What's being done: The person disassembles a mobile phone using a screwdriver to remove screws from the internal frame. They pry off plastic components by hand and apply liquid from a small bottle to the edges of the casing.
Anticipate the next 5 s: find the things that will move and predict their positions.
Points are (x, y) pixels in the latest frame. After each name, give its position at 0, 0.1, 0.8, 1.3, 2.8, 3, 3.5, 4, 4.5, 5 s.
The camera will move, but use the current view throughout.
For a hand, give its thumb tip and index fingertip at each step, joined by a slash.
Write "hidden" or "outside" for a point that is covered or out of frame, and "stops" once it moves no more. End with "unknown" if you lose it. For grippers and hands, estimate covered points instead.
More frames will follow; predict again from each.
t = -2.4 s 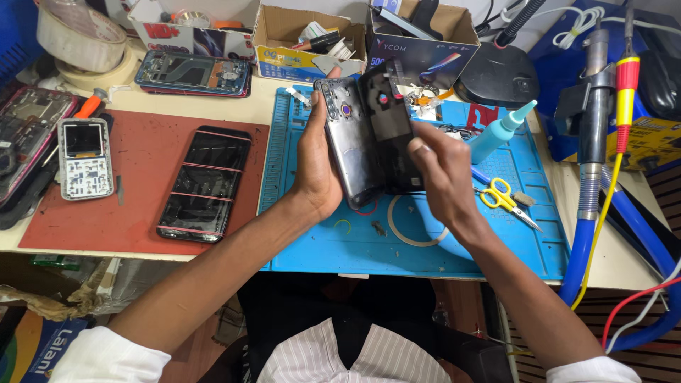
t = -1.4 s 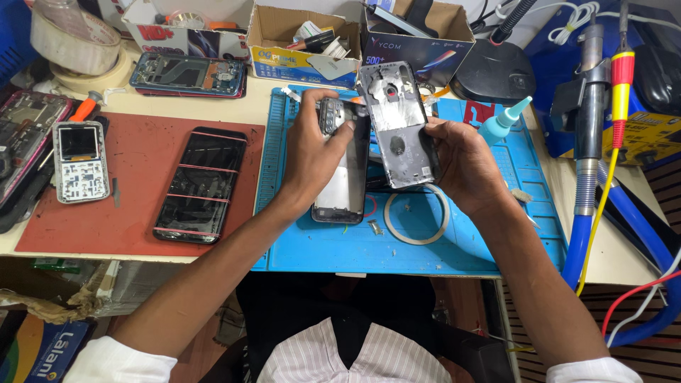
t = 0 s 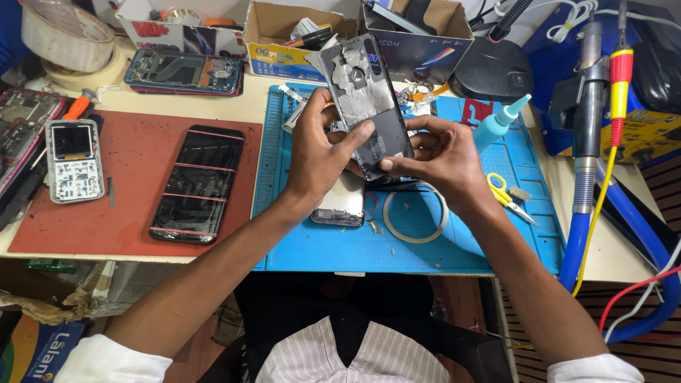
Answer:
dark grey phone back cover: (366, 106) (355, 103) (399, 113) (370, 190) (383, 183) (400, 168) (388, 173) stops
left hand: (369, 123)/(351, 96) (363, 121)/(340, 94) (273, 87)/(385, 99) (402, 152)/(409, 128) (381, 103)/(424, 115) (397, 81)/(438, 103) (383, 92)/(426, 102) (385, 95)/(430, 104) (383, 94)/(430, 105) (373, 93)/(422, 105)
right hand: (389, 162)/(394, 129) (401, 134)/(393, 112) (443, 115)/(437, 100) (399, 136)/(397, 132) (412, 123)/(410, 135) (425, 107)/(423, 117) (411, 111)/(411, 123) (412, 114)/(414, 129) (419, 119)/(413, 124) (421, 121)/(414, 116)

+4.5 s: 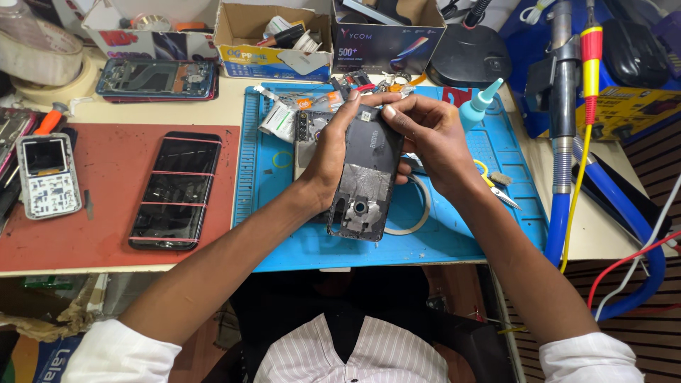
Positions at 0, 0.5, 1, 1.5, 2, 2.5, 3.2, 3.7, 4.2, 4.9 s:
left hand: (350, 90)/(400, 97) (339, 89)/(391, 98) (379, 114)/(398, 112) (361, 106)/(389, 96) (358, 104)/(387, 97) (337, 89)/(385, 94) (372, 108)/(392, 97) (369, 103)/(386, 100) (373, 106)/(392, 101) (374, 113)/(390, 107)

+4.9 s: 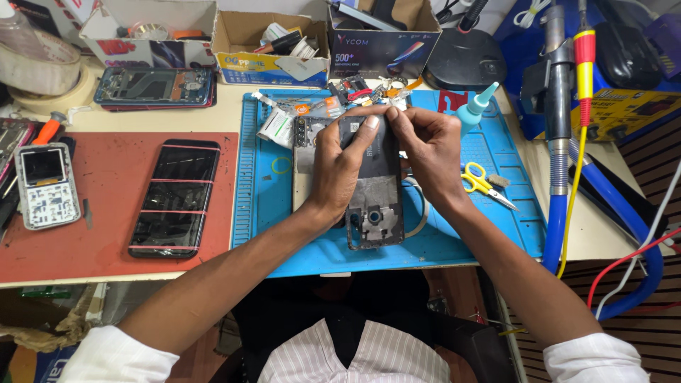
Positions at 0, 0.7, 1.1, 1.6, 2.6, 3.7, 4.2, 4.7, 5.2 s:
dark grey phone back cover: (373, 181) (354, 161) (353, 160) (353, 158) (355, 170) (349, 168) (359, 171) stops
teal squeeze bottle with nozzle: (471, 113) (471, 113) (471, 113) (471, 113) (466, 118) (381, 56) stops
silver pen-shaped electric screwdriver: hidden (420, 170) (412, 168) (401, 106) (374, 81) (354, 77) (405, 84) (425, 91) (439, 87)
left hand: (374, 119)/(390, 113) (353, 108)/(360, 85) (357, 118)/(360, 85) (353, 109)/(360, 80) (374, 125)/(364, 96) (362, 120)/(351, 96) (373, 124)/(372, 100) (368, 126)/(378, 102) (366, 125)/(374, 96)
right hand: (392, 113)/(386, 133) (420, 96)/(417, 85) (402, 176)/(392, 159) (411, 111)/(382, 105) (452, 115)/(500, 58) (376, 65)/(415, 28) (400, 90)/(382, 96) (418, 90)/(404, 96) (424, 90)/(412, 88)

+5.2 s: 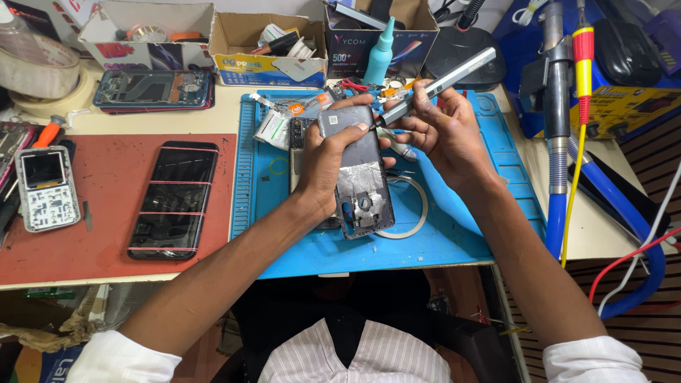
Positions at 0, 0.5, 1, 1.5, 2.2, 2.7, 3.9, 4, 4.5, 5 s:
silver pen-shaped electric screwdriver: (436, 88) (441, 84) (455, 81) (462, 82) stops
right hand: (422, 91)/(410, 89) (424, 99)/(423, 77) (434, 91)/(440, 73) (437, 90)/(446, 73) (433, 93)/(444, 79) (430, 94)/(442, 83) (429, 94)/(436, 82) (429, 93)/(436, 84) (432, 93)/(441, 82) (427, 95)/(440, 83)

